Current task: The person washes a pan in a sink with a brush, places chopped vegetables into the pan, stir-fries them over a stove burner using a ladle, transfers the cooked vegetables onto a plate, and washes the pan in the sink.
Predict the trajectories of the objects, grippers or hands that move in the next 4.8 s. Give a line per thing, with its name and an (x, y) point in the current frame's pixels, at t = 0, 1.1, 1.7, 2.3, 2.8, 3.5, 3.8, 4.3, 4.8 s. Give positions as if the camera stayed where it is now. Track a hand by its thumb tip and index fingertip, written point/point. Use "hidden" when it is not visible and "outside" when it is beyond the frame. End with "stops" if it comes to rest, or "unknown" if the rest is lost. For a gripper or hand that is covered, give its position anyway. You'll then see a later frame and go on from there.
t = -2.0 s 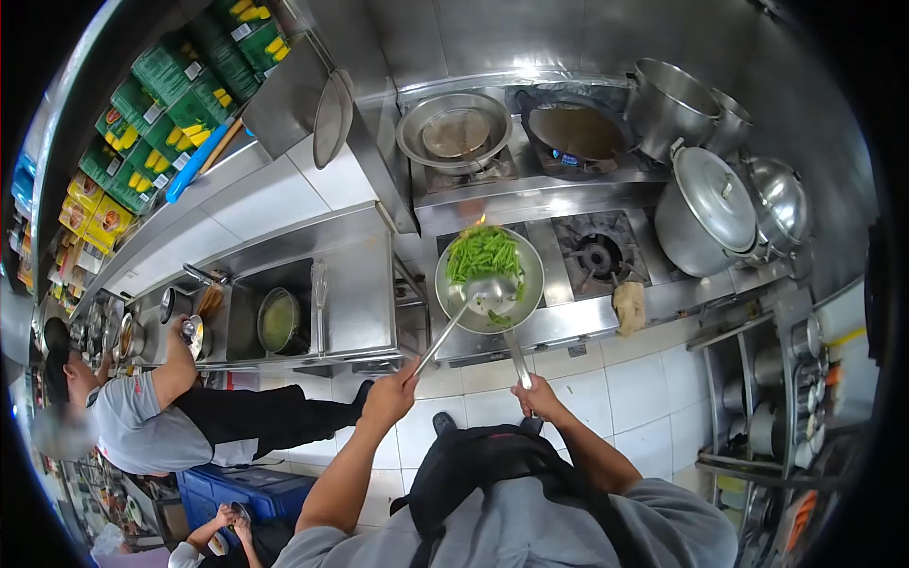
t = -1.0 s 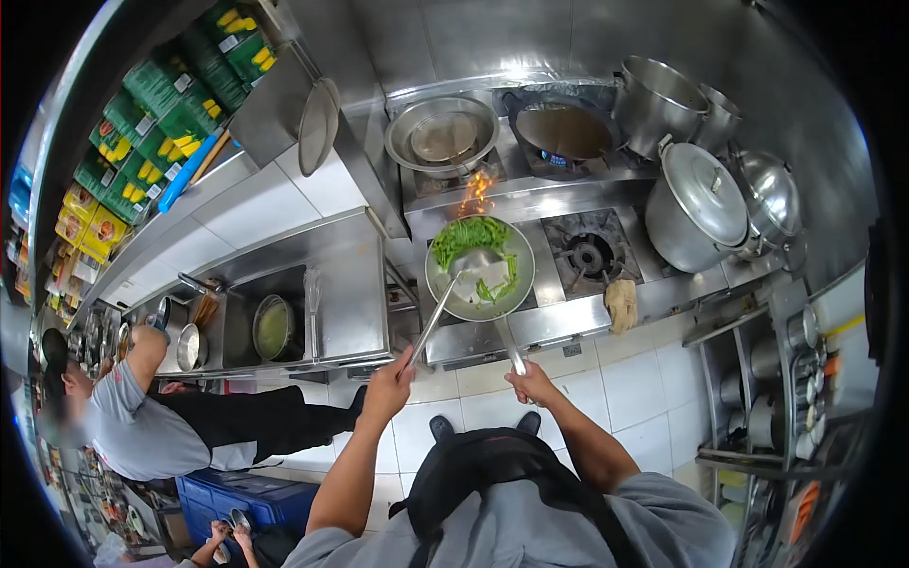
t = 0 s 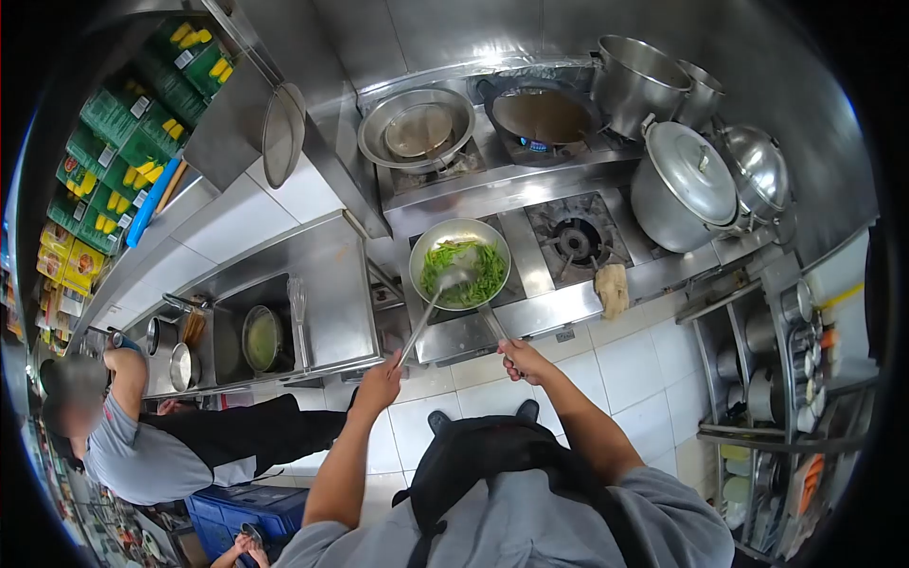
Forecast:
long metal ladle with wooden grip: (429, 308) (407, 282) (425, 309) (432, 328) (434, 320) (401, 305) (410, 275) (439, 291) (450, 307)
chopped green vegetables: (466, 271) (463, 269) (448, 273) (454, 260) (458, 251) (465, 266) (463, 265) (462, 267) (461, 257)
left hand: (404, 369)/(404, 353) (393, 343)/(391, 324) (383, 381)/(382, 362) (389, 392)/(390, 373) (393, 385)/(392, 365) (353, 329)/(361, 315) (389, 324)/(388, 309) (416, 352)/(415, 333) (416, 360)/(415, 341)
right hand: (501, 343)/(500, 354) (499, 343)/(499, 354) (491, 373)/(500, 375) (498, 379)/(506, 377) (496, 371)/(504, 370) (490, 360)/(496, 359) (490, 348)/(492, 354) stops

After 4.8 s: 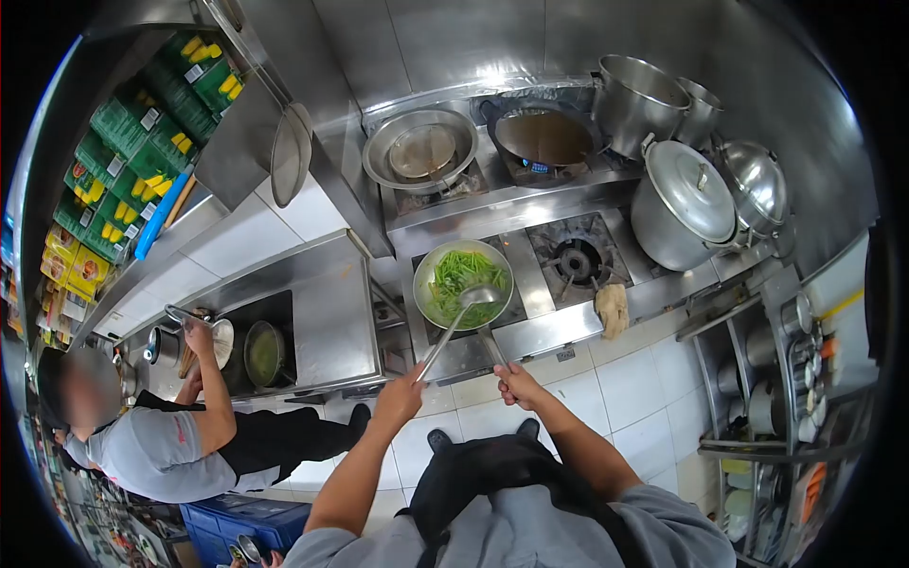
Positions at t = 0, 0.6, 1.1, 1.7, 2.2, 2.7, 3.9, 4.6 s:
long metal ladle with wooden grip: (452, 328) (424, 315) (430, 320) (431, 338) (435, 325) (431, 313) (434, 313) (424, 316)
chopped green vegetables: (463, 278) (468, 291) (451, 307) (455, 270) (458, 263) (460, 253) (457, 292) (462, 290)
left hand: (418, 380)/(417, 361) (404, 377)/(403, 357) (395, 385)/(395, 365) (399, 403)/(399, 384) (402, 393)/(401, 374) (391, 375)/(393, 357) (403, 368)/(404, 351) (403, 373)/(402, 355)
right hand: (494, 367)/(498, 371) (494, 369)/(498, 373) (493, 379)/(502, 386) (500, 406)/(508, 407) (494, 394)/(502, 396) (494, 391)/(502, 391) (497, 365)/(500, 376) (496, 367)/(502, 376)

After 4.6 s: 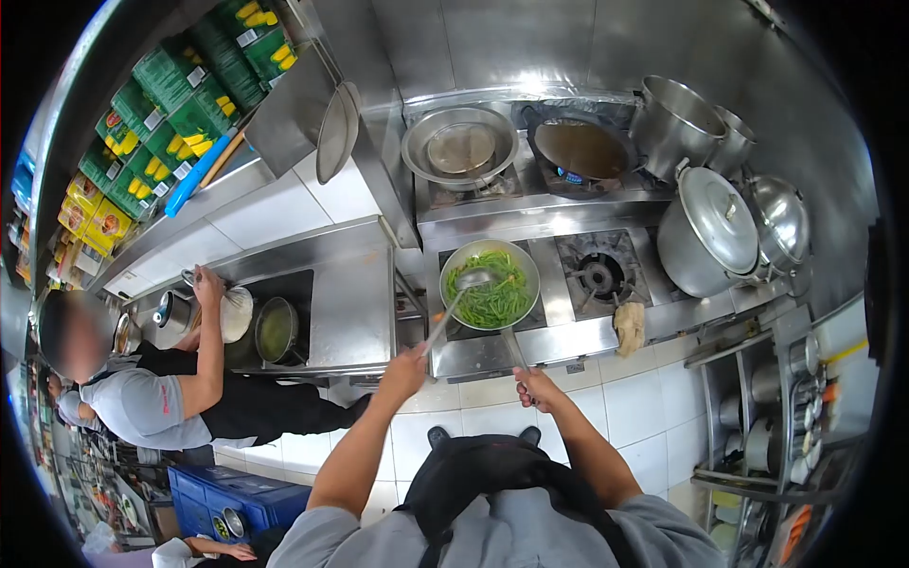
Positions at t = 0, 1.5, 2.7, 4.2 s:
long metal ladle with wooden grip: (449, 311) (451, 347) (426, 321) (459, 319)
left hand: (421, 365)/(422, 347) (402, 403)/(404, 384) (389, 356)/(393, 343) (460, 358)/(451, 342)
right hand: (514, 370)/(518, 379) (513, 404)/(521, 407) (507, 385)/(514, 384) (518, 380)/(529, 382)

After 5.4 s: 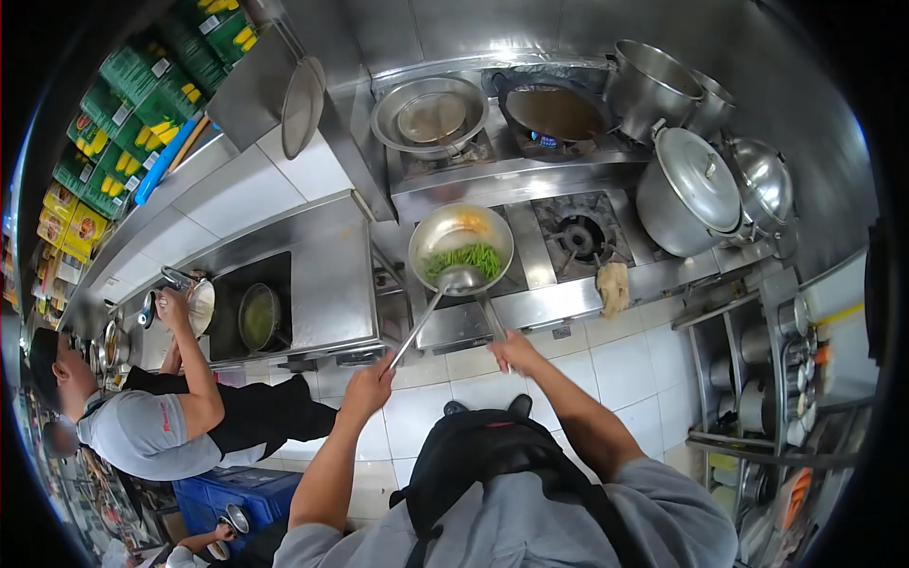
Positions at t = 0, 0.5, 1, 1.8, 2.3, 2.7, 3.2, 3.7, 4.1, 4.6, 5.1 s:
metal frying pan: (462, 250) (460, 242) (461, 250) (479, 263) (478, 263) (467, 245) (467, 252) (467, 252) (467, 252) (484, 244) (481, 263)
long metal ladle with wooden grip: (428, 312) (434, 299) (427, 301) (444, 306) (451, 314) (442, 285) (442, 283) (443, 268) (451, 283) (476, 305) (496, 340)
chopped green vegetables: (464, 261) (465, 255) (462, 253) (481, 249) (467, 242) (454, 221) (471, 257) (471, 257) (471, 257) (489, 259) (486, 267)
left hand: (393, 372)/(393, 352) (398, 363)/(399, 345) (398, 372)/(395, 353) (410, 378)/(409, 356) (421, 385)/(420, 364) (421, 359)/(417, 337) (429, 347)/(424, 331) (434, 324)/(426, 306) (415, 333)/(416, 313) (453, 387)/(447, 367) (504, 418)/(494, 401)
right hand: (490, 348)/(495, 346) (486, 345)/(490, 339) (476, 350)/(482, 352) (494, 369)/(502, 372) (521, 366)/(529, 364) (508, 356)/(516, 353) (499, 344)/(484, 352) (486, 336)/(474, 336) (498, 336)/(479, 347) (530, 337)/(540, 337) (551, 352)/(559, 346)

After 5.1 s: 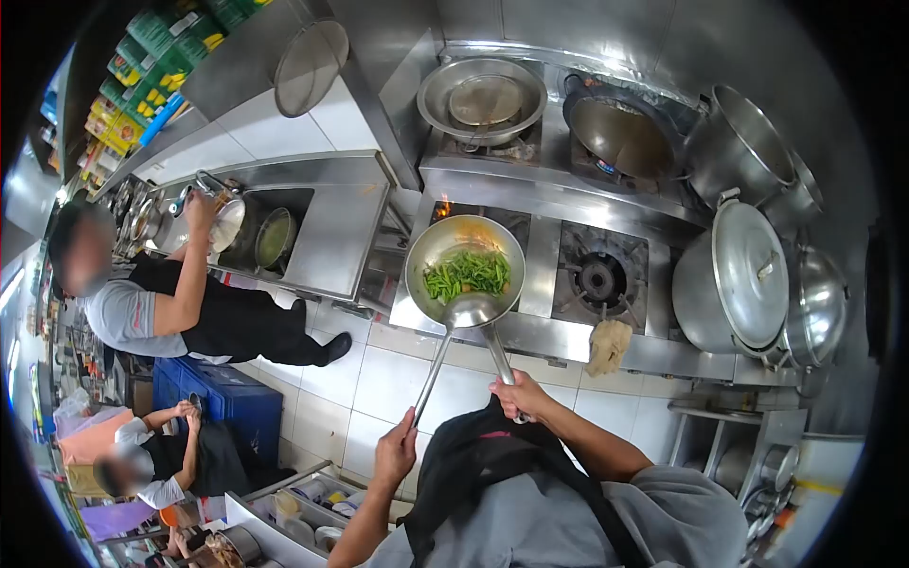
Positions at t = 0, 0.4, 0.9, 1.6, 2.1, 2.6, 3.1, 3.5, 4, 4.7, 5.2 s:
metal frying pan: (464, 270) (405, 274) (395, 423) outside (330, 545) (309, 521) (319, 566) outside outside outside outside
long metal ladle with wooden grip: (442, 352) (372, 376) (429, 521) outside outside outside outside outside outside outside outside
chopped green vegetables: (466, 275) (414, 266) (402, 427) outside (318, 558) (293, 542) outside outside outside outside outside
left hand: (413, 429)/(410, 409) (404, 451)/(384, 428) (437, 539)/(452, 554) outside outside outside outside outside outside outside outside
right hand: (489, 389)/(502, 387) (474, 413)/(486, 410) (493, 502)/(499, 492) outside outside outside outside outside outside outside outside

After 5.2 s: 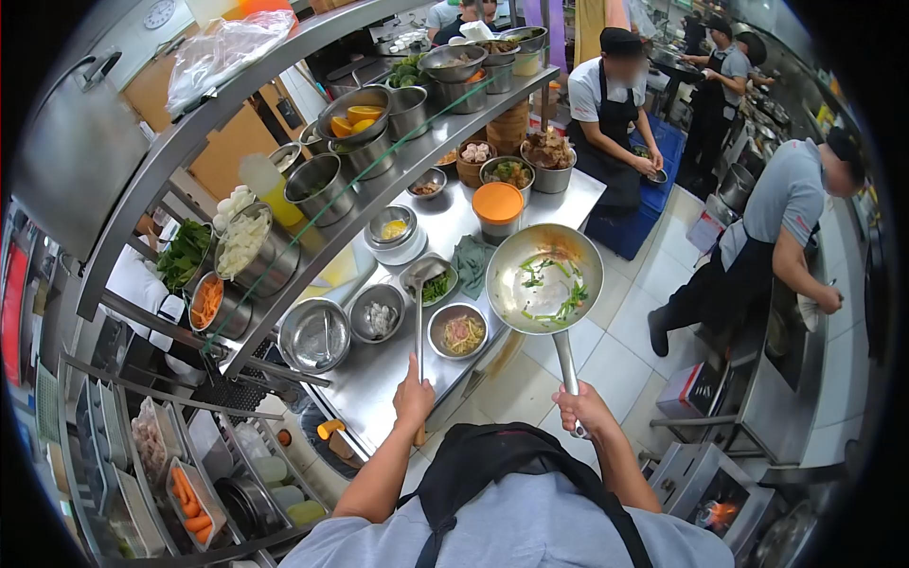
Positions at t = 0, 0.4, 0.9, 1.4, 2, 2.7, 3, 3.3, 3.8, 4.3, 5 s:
metal frying pan: (544, 278) (534, 271) (499, 251) (441, 256) (435, 244) (433, 239) (442, 234) (436, 234) (438, 225) (433, 227) (426, 234)
long metal ladle with wooden grip: (419, 329) (410, 323) (396, 314) (411, 280) (407, 294) (397, 267) (401, 296) (386, 303) (377, 299) (387, 294) (375, 293)
left hand: (425, 382)/(408, 354) (420, 381)/(402, 353) (400, 388)/(384, 357) (399, 361)/(390, 334) (376, 354)/(374, 330) (383, 338)/(376, 313) (370, 362)/(370, 338) (352, 350)/(355, 326) (346, 344)/(350, 318) (355, 343)/(359, 320) (356, 342)/(355, 319)
right hand: (553, 398)/(566, 393) (547, 396)/(559, 393) (523, 377)/(532, 373) (481, 366)/(495, 362) (485, 351)/(494, 347) (486, 347)/(496, 344) (495, 340)/(503, 337) (495, 338)/(501, 334) (494, 332)/(501, 329) (480, 327)/(487, 325) (476, 330)/(482, 328)

